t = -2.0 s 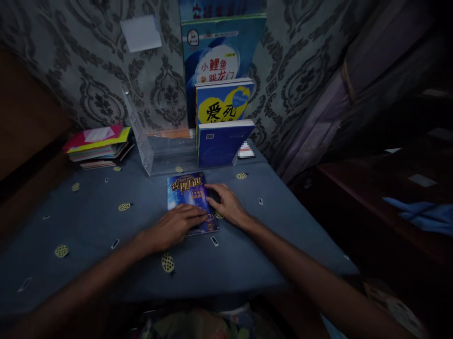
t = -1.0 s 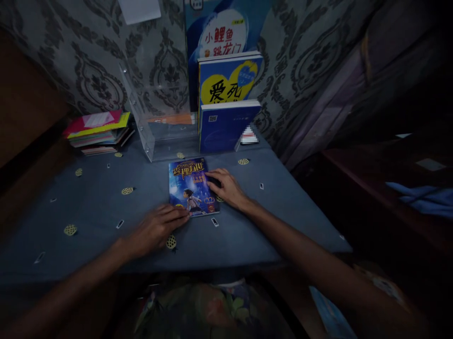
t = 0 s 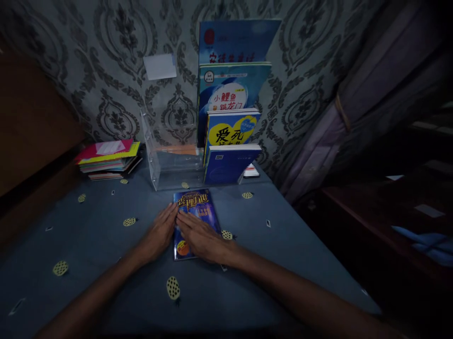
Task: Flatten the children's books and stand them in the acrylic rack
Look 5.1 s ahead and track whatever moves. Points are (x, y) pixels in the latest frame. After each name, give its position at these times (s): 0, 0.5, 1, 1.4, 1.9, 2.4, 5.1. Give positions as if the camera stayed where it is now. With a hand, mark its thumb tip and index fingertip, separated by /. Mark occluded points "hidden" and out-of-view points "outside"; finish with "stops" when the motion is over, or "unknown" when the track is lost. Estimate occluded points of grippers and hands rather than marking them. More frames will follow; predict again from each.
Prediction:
dark blue book with gold title: (197, 220) (197, 220) (197, 220) (197, 220) (195, 223) (198, 220) (235, 158)
left hand: (173, 223)/(180, 207) (173, 222)/(181, 206) (183, 213)/(181, 198) (211, 255)/(205, 221) (184, 214)/(176, 198) (187, 208)/(187, 200) (216, 160)/(218, 155)
right hand: (184, 239)/(172, 221) (191, 207)/(189, 195) (195, 201)/(195, 190) (198, 201)/(196, 190) (205, 222)/(202, 206) (211, 213)/(213, 195) (247, 160)/(248, 148)

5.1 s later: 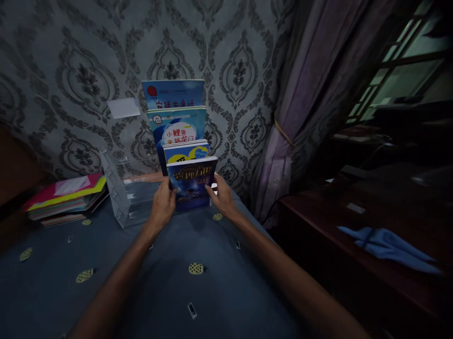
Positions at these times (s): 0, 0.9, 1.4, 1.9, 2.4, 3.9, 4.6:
left hand: (176, 189)/(177, 183) (172, 186)/(171, 178) (175, 191)/(170, 182) (174, 191)/(174, 188) (172, 190)/(173, 190) (171, 190)/(172, 183) (170, 191)/(169, 177)
right hand: (206, 185)/(206, 173) (208, 186)/(205, 183) (210, 191)/(208, 179) stops

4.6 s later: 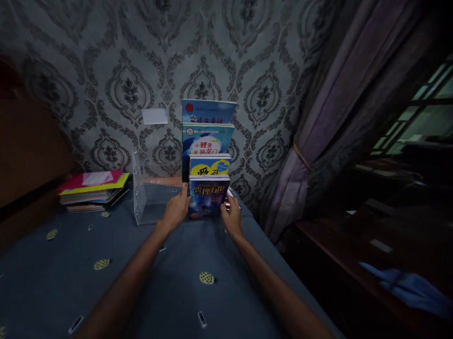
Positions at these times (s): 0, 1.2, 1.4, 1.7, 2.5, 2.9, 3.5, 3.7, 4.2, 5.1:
right hand: (222, 204)/(223, 190) (201, 237)/(194, 239) (212, 225)/(207, 219) (222, 211)/(225, 198) (219, 213)/(225, 196) (219, 208)/(225, 190) (219, 209)/(225, 191) (220, 204)/(226, 189) (223, 192)/(224, 175) (224, 208)/(222, 196)

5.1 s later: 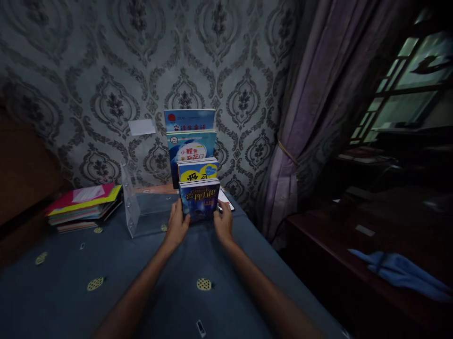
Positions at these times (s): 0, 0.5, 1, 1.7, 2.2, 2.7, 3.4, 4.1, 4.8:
pink picture book: (84, 195) (84, 195) (84, 195) (84, 195) (84, 195) (84, 195) (75, 204) (73, 206) (67, 254)
left hand: (188, 213)/(183, 195) (187, 212)/(180, 193) (187, 213)/(182, 193) (188, 215)/(181, 193) (136, 213)/(145, 199) (96, 199)/(91, 196) (89, 216)/(90, 206) (84, 215)/(88, 210) (68, 275)/(84, 263)
right hand: (216, 211)/(214, 200) (215, 211)/(215, 197) (213, 213)/(213, 199) (215, 214)/(214, 200) (221, 224)/(220, 214) (219, 228)/(216, 223) (214, 228)/(211, 227) (214, 228)/(211, 228) (211, 232)/(207, 232)

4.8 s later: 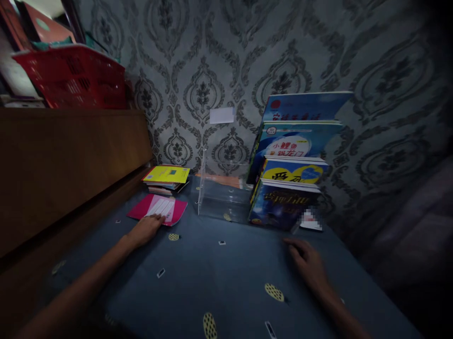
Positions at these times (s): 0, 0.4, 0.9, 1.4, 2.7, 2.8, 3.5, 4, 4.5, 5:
pink picture book: (159, 209) (170, 239) (265, 291) (250, 283) stops
left hand: (159, 224)/(166, 220) (171, 262)/(183, 256) (238, 316)/(261, 317) (224, 266)/(235, 255) (264, 258)/(275, 253) (266, 261)/(277, 256) outside outside outside (227, 241)/(233, 235)
right hand: (289, 245)/(281, 243) (286, 247)/(277, 243) (278, 250)/(266, 244) (245, 258)/(233, 244) (281, 244)/(270, 229) (280, 244)/(269, 230) (277, 247)/(267, 234) (275, 248)/(265, 236) (273, 252)/(263, 240) (245, 267)/(235, 254)

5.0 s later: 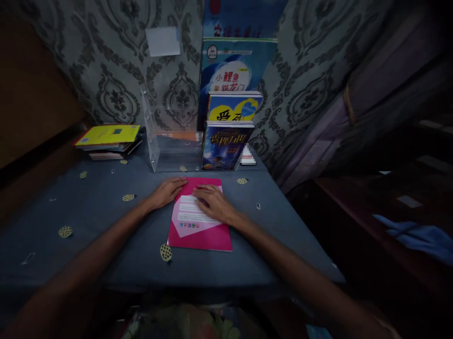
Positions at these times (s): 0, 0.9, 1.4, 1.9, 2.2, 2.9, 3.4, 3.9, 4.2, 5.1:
pink picture book: (200, 212) (200, 212) (200, 212) (192, 236) (183, 256) (217, 176) (196, 199) (196, 204) (198, 206) (191, 213)
left hand: (182, 187)/(188, 181) (182, 188)/(189, 183) (182, 188)/(189, 183) (184, 199)/(194, 195) (190, 206)/(198, 207) (187, 188)/(196, 184) (182, 197)/(180, 188) (178, 192)/(177, 187) (181, 198)/(188, 191) (215, 198)/(207, 189)
right hand: (196, 202)/(189, 195) (197, 246)/(186, 222) (215, 199)/(209, 187) (220, 284)/(209, 252) (202, 295)/(197, 283) (240, 168)/(238, 173) (215, 187)/(223, 195) (219, 190)/(219, 192) (219, 190)/(216, 190) (228, 181)/(223, 183)

